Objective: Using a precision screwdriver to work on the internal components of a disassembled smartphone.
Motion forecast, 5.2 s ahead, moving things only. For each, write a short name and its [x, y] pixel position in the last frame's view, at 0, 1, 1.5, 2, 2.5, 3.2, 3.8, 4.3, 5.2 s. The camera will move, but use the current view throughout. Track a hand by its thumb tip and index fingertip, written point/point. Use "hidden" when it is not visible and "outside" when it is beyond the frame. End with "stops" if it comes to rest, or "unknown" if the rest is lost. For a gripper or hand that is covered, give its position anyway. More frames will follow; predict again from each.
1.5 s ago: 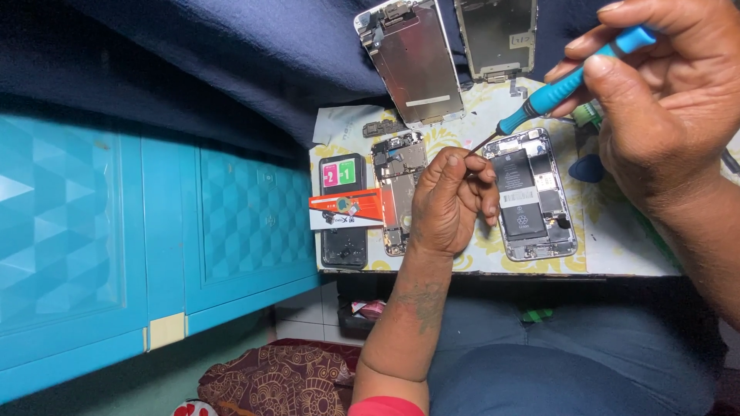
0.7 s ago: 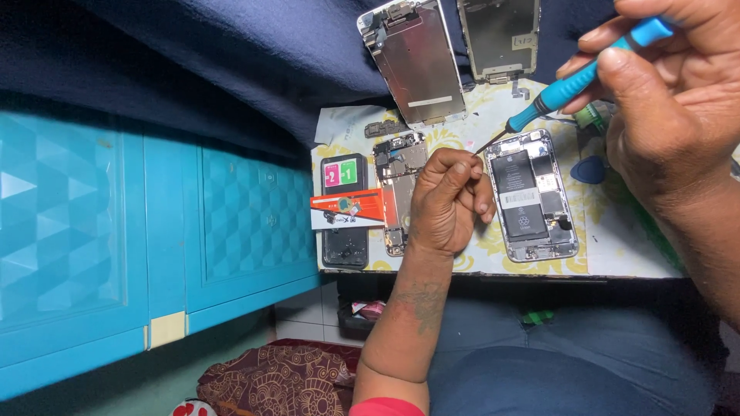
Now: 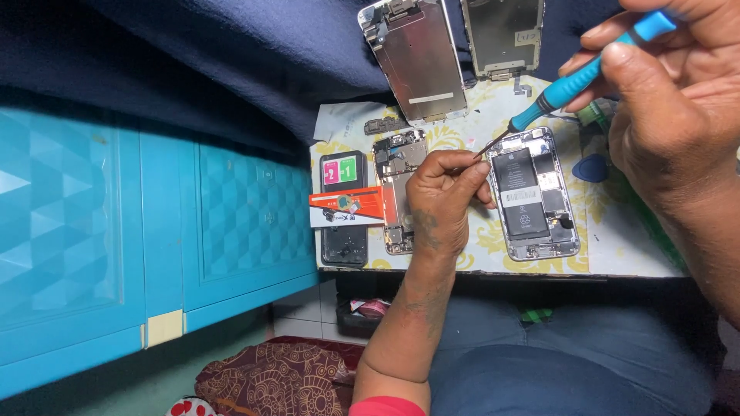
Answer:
blue precision screwdriver: [567, 88] [567, 92] [557, 100] [548, 109] [531, 122] [535, 120] [560, 85] [592, 73] [580, 92]
left hand: [485, 166]/[476, 163] [491, 167]/[479, 163] [489, 165]/[479, 162] [489, 166]/[480, 163] [489, 163]/[484, 162] [491, 163]/[485, 158] [491, 167]/[482, 154] [509, 171]/[504, 156] [550, 195]/[537, 159]
right hand: [615, 51]/[633, 2] [605, 56]/[623, 5] [586, 62]/[598, 28] [569, 74]/[584, 40] [536, 110]/[543, 62] [536, 107]/[546, 61] [569, 51]/[581, 45] [603, 35]/[626, 36] [589, 70]/[615, 14]

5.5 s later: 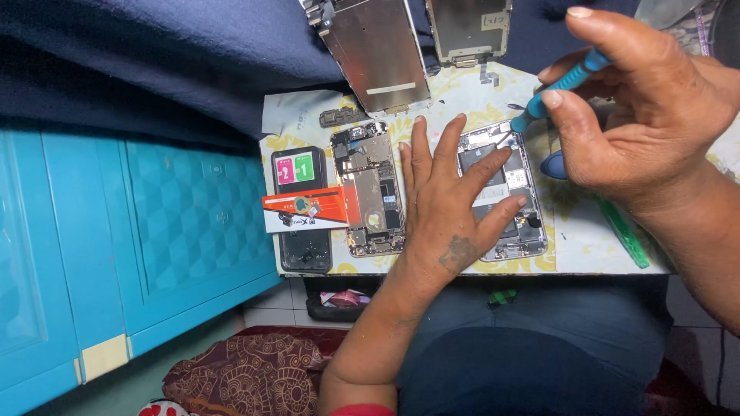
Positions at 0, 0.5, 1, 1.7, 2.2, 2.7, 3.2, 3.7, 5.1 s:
blue precision screwdriver: [543, 99] [533, 106] [525, 107] [520, 107] [516, 108] [516, 108] [513, 107] [504, 119] hidden
left hand: [523, 199]/[507, 157] [515, 195]/[507, 157] [515, 197]/[507, 157] [515, 197]/[505, 158] [514, 198]/[506, 157] [514, 196]/[506, 156] [514, 195]/[506, 155] [506, 195]/[508, 156] [507, 195]/[505, 162]
right hand: [553, 77]/[576, 20] [544, 88]/[565, 27] [532, 91]/[549, 36] [527, 92]/[542, 41] [527, 92]/[536, 47] [529, 92]/[532, 51] [526, 93]/[520, 51] [529, 92]/[481, 82] [516, 116]/[465, 100]

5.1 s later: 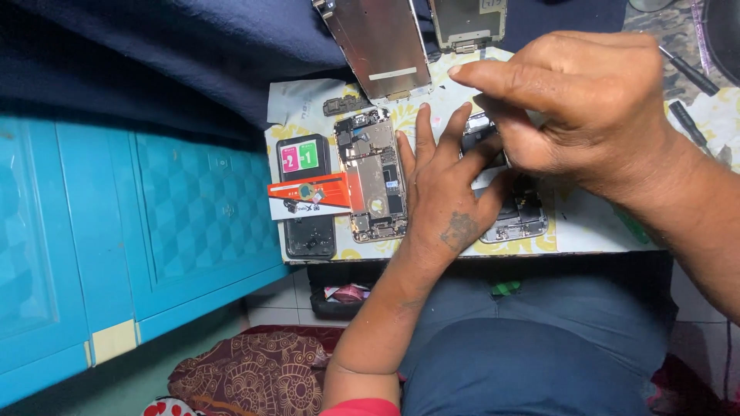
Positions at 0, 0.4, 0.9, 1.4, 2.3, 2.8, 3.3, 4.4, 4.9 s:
right hand: [514, 91]/[464, 74] [513, 90]/[466, 70] [507, 93]/[461, 69] [524, 101]/[461, 69] [526, 111]/[459, 78] [520, 89]/[474, 59] [527, 97]/[467, 64] [515, 98]/[479, 68] [517, 96]/[476, 54]

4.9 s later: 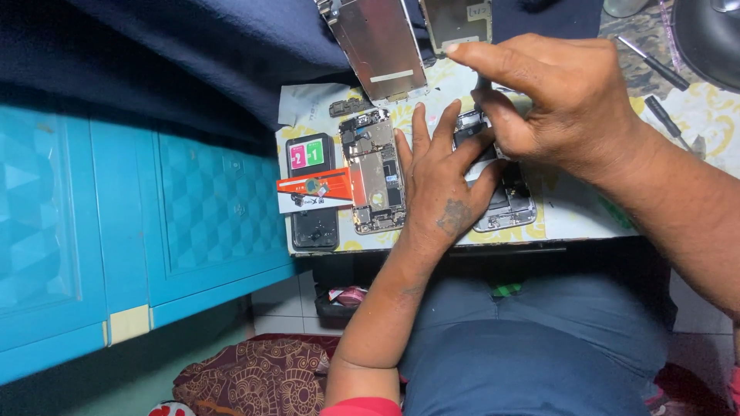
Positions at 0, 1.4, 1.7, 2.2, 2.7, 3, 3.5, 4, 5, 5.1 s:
blue precision screwdriver: [483, 86] [539, 49] [538, 54] [540, 55] [541, 53] [544, 50] [543, 52] stops
left hand: [498, 164]/[497, 133] [501, 166]/[497, 134] [504, 167]/[495, 129] [506, 169]/[497, 132] [505, 168]/[494, 129] [491, 155]/[472, 131] [492, 147]/[479, 133] [494, 149]/[479, 137] [490, 152]/[479, 145] [489, 151]/[479, 144]
right hand: [498, 90]/[458, 53] [555, 26]/[553, 23] [550, 33]/[552, 16] [551, 33]/outside [556, 33]/outside [556, 25]/[559, 19] [557, 23]/[553, 25] [555, 27]/[549, 30] stops

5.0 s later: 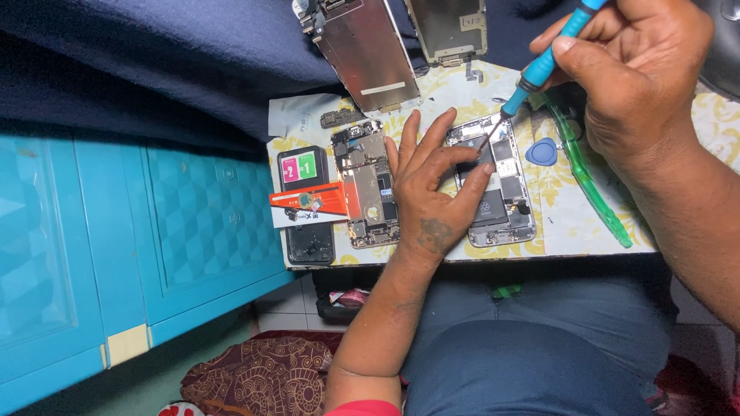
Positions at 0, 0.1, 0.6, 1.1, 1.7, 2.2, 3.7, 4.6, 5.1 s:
blue precision screwdriver: [540, 69] [539, 69] [538, 71] [537, 75] [542, 69] [543, 67] [538, 64] [548, 54] [543, 56]
left hand: [488, 167]/[476, 161] [487, 166]/[476, 160] [479, 163]/[477, 162] [478, 161]/[478, 164] [476, 163]/[476, 161] [476, 165]/[474, 166] [361, 152]/[363, 152] [417, 165]/[419, 167] [452, 173]/[462, 169]
right hand: [554, 40]/[551, 41] [555, 42]/[554, 38] [553, 43]/[555, 39] [551, 47]/[551, 43] [557, 40]/[555, 41] [561, 37]/[561, 44] [556, 32]/[549, 32] [568, 26]/[571, 51] [558, 17]/[551, 34]

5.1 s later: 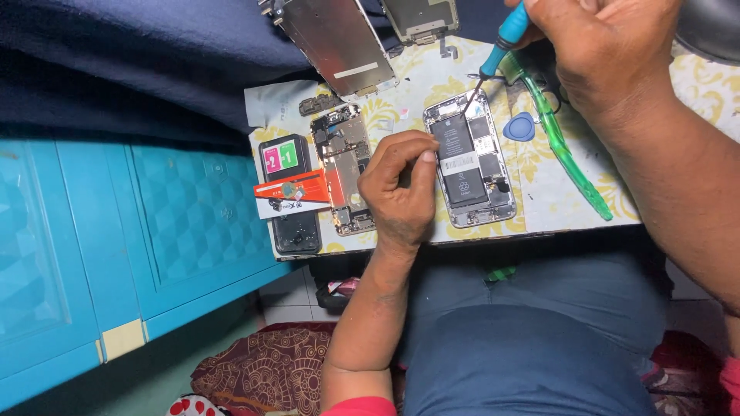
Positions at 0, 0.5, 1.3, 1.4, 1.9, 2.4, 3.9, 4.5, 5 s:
left hand: [426, 153]/[436, 149] [427, 151]/[433, 145] [455, 144]/[458, 138] [462, 146]/[467, 146] [467, 143]/[471, 140] [473, 145]/[477, 144] [347, 137]/[349, 135] [346, 137]/[346, 137] [348, 137]/[352, 121]
right hand: outside/[521, 2] outside/[516, 4] outside outside outside outside outside/[540, 0] outside outside

